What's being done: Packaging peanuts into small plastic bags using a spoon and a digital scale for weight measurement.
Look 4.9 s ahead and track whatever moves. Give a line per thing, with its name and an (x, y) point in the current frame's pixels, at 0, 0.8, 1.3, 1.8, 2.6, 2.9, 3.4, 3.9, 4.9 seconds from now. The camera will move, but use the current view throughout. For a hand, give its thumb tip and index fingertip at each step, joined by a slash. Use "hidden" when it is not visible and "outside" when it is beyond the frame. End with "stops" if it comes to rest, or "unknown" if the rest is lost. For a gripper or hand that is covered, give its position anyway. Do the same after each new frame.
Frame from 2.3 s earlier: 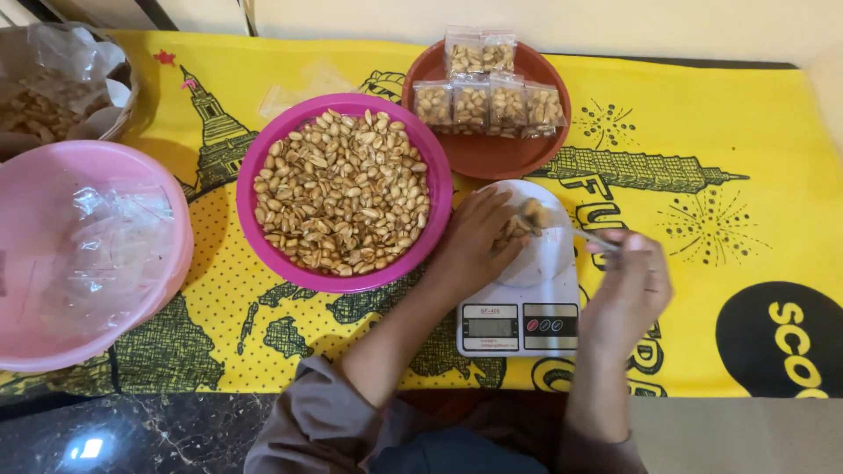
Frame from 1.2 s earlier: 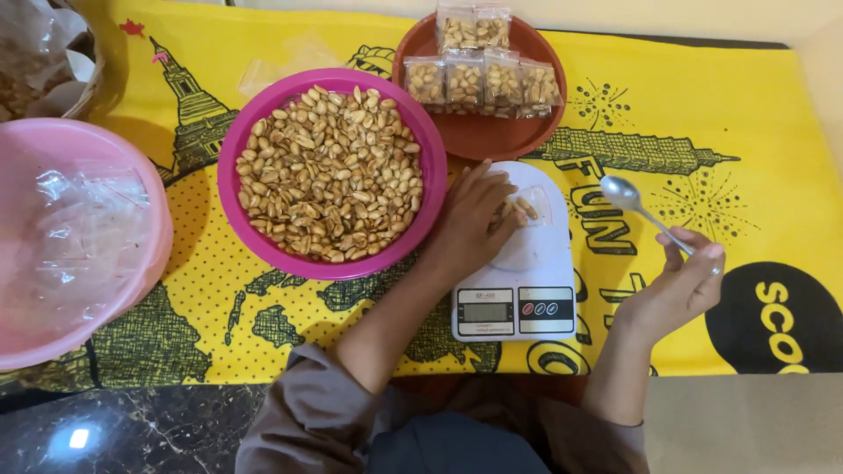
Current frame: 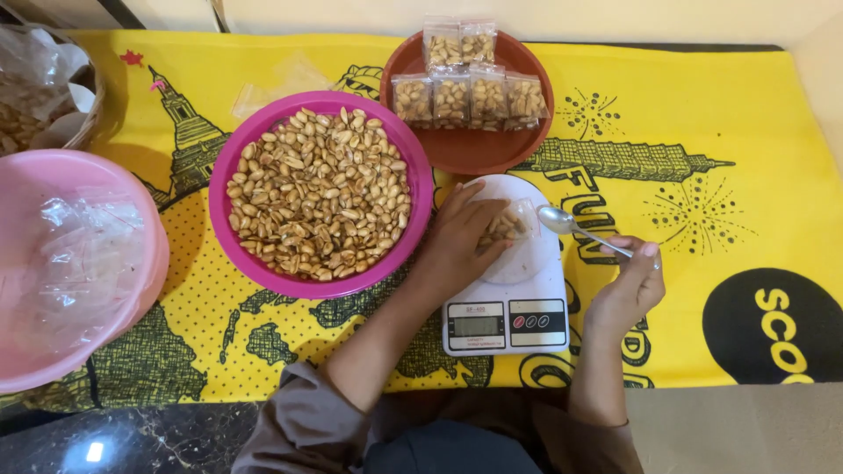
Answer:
metal spoon: (593, 237) (584, 237) (568, 241) (568, 238) (572, 244) (571, 242) (583, 240) (605, 239) (437, 225)
left hand: (509, 245)/(506, 205) (508, 245)/(505, 191) (505, 242)/(505, 196) (504, 242)/(505, 200) (510, 246)/(509, 208) (511, 245)/(512, 211) (511, 244)/(510, 215) (510, 236)/(508, 209) (491, 203)/(495, 186)
right hand: (654, 246)/(613, 240) (646, 246)/(604, 240) (618, 242)/(579, 242) (618, 235)/(586, 239) (632, 239)/(592, 242) (631, 240)/(595, 243) (645, 241)/(610, 244) (668, 248)/(631, 246) (469, 254)/(449, 235)

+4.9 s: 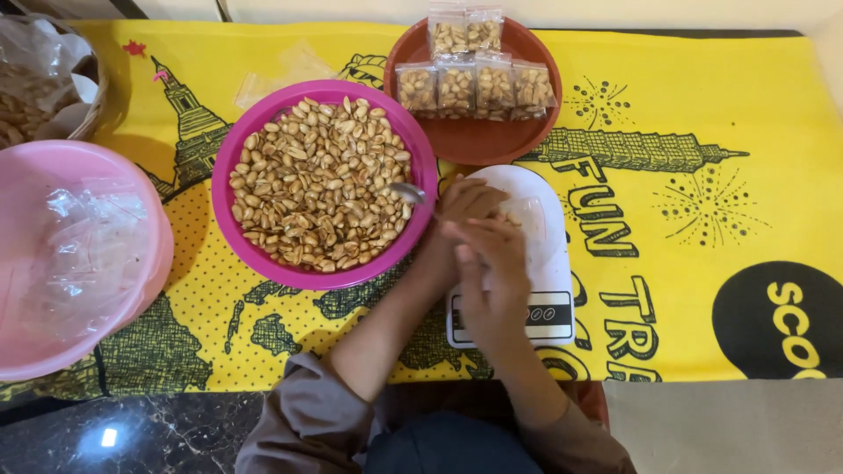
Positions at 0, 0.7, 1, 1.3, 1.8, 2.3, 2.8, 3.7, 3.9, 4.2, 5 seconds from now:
metal spoon: (439, 217) (615, 235) (610, 236) (610, 235) (604, 236) (593, 236) (570, 239) (574, 237) (573, 238) (570, 239) (578, 240)
small clear zip bag of peanuts: (519, 213) (515, 221) (513, 220) (514, 220) (512, 220) (515, 220) (509, 224) stops
left hand: (494, 196)/(499, 178) (494, 220)/(507, 201) (491, 222)/(504, 197) (489, 222)/(504, 198) (488, 222)/(506, 200) (489, 230)/(509, 203) (488, 235)/(505, 205) (492, 232)/(505, 211) (496, 232)/(505, 211) (497, 233)/(504, 220) (483, 221)/(501, 209)
right hand: (471, 247)/(450, 227) (680, 240)/(642, 240) (672, 240)/(637, 239) (666, 238)/(632, 237) (663, 234)/(623, 234) (661, 234)/(618, 235) (623, 233)/(587, 239) (631, 232)/(593, 234) (629, 233)/(590, 236) (626, 234)/(586, 238) (631, 243)/(592, 242)

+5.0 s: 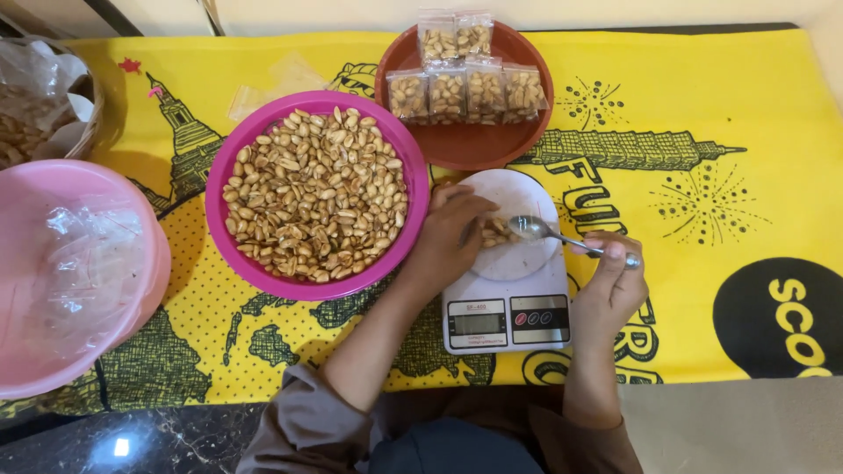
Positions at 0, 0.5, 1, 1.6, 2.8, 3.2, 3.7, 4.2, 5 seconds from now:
metal spoon: (572, 242) (574, 245) (550, 248) (561, 237) (600, 238) (617, 245) (526, 250) (363, 274) (361, 269)
left hand: (477, 224)/(495, 212) (488, 236)/(497, 214) (492, 231)/(494, 211) (501, 234)/(496, 219) (489, 224)/(493, 209) (486, 223)/(493, 208) (491, 231)/(493, 214) (497, 223)/(500, 214) (497, 234)/(499, 219)
right hand: (624, 244)/(587, 244) (629, 245)/(590, 246) (584, 255)/(557, 254) (619, 232)/(578, 235) (661, 239)/(623, 240) (677, 254)/(649, 251) (590, 261)/(560, 262) (382, 294)/(378, 285) (362, 325)/(363, 271)

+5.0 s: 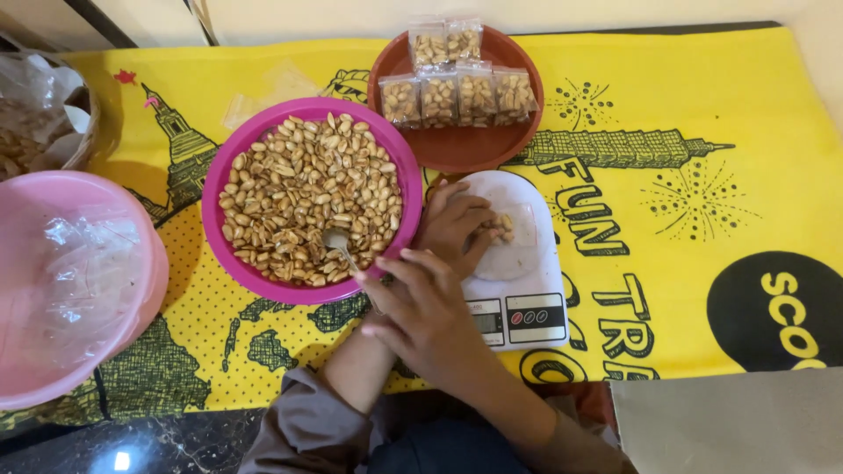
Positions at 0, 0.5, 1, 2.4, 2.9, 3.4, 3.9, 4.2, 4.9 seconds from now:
left hand: (491, 236)/(493, 220) (491, 228)/(495, 209) (509, 243)/(505, 214) (498, 221)/(503, 211) (495, 222)/(491, 201) (497, 225)/(490, 204) (503, 227)/(503, 216) (502, 228)/(499, 214) (497, 226)/(476, 224)
right hand: (358, 328)/(358, 274) (518, 229)/(520, 205) (515, 224)/(527, 187) (517, 235)/(518, 223) (515, 226)/(516, 210) (509, 232)/(510, 225) (505, 239)/(508, 231) (509, 239)/(514, 233) (504, 237)/(509, 227)

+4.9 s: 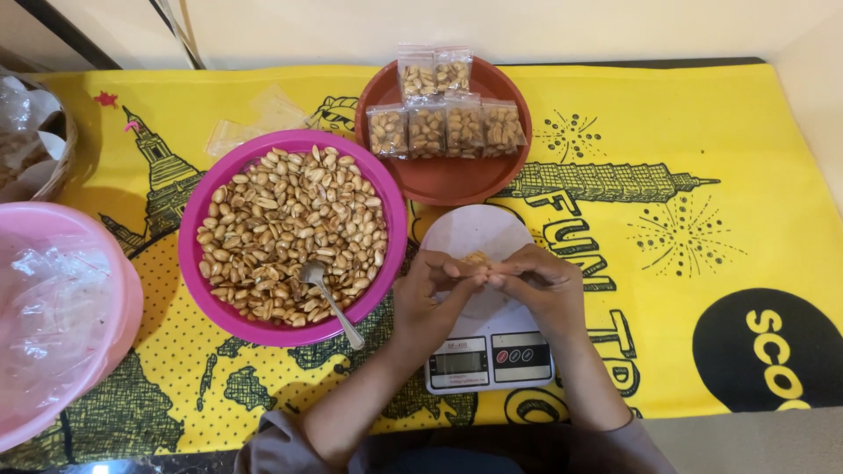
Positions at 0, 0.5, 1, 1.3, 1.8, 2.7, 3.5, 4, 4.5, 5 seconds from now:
metal spoon: (333, 303) (333, 303) (333, 303) (333, 303) (333, 303) (333, 303) (333, 303) (333, 303) (333, 303) (347, 291)
small clear zip bag of peanuts: (479, 266) (482, 264) (482, 272) (482, 264) (493, 256) (492, 263) (485, 157) (416, 133) (445, 124) (445, 124)
left hand: (484, 275)/(462, 273) (484, 275)/(466, 277) (476, 270)/(459, 265) (472, 274)/(456, 242) (484, 272)/(469, 243) (489, 275)/(483, 250) (473, 263)/(474, 253) (463, 267)/(468, 263) (484, 273)/(484, 278) (476, 454)/(481, 434)
right hand: (492, 281)/(497, 270) (492, 275)/(495, 270) (496, 278)/(508, 265) (504, 277)/(513, 256) (487, 282)/(497, 257) (493, 265)/(497, 250) (501, 176)/(504, 152) (424, 130)/(428, 107) (378, 257)/(353, 245) (380, 316)/(361, 309)

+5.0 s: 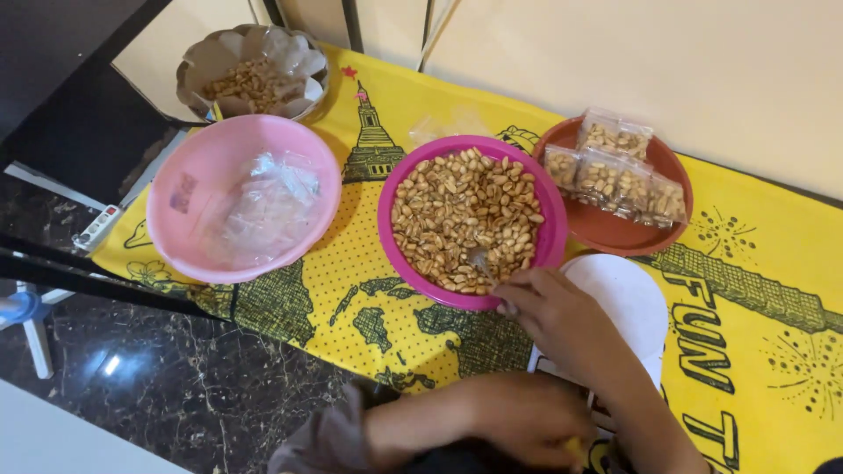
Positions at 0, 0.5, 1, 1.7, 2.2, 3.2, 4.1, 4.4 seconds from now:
metal spoon: (493, 279) (507, 283) (507, 285) (509, 277) (509, 276) (532, 293) stops
empty clear zip bag: (427, 129) (427, 129) (427, 129) (430, 130) (433, 127) (530, 198) (645, 241) (659, 256)
left hand: (572, 466)/(576, 454) (384, 172)/(392, 162) (422, 145)/(418, 120) (403, 136)/(402, 125) (414, 137)/(416, 134) (491, 193)/(492, 163) (627, 224)/(639, 190) (646, 231)/(652, 194)
right hand: (514, 311)/(499, 299) (519, 311)/(508, 297) (528, 325)/(510, 295) (531, 318)/(511, 292) (530, 318)/(511, 293) (517, 350)/(528, 287) (684, 207)/(682, 175) (661, 240)/(666, 212)

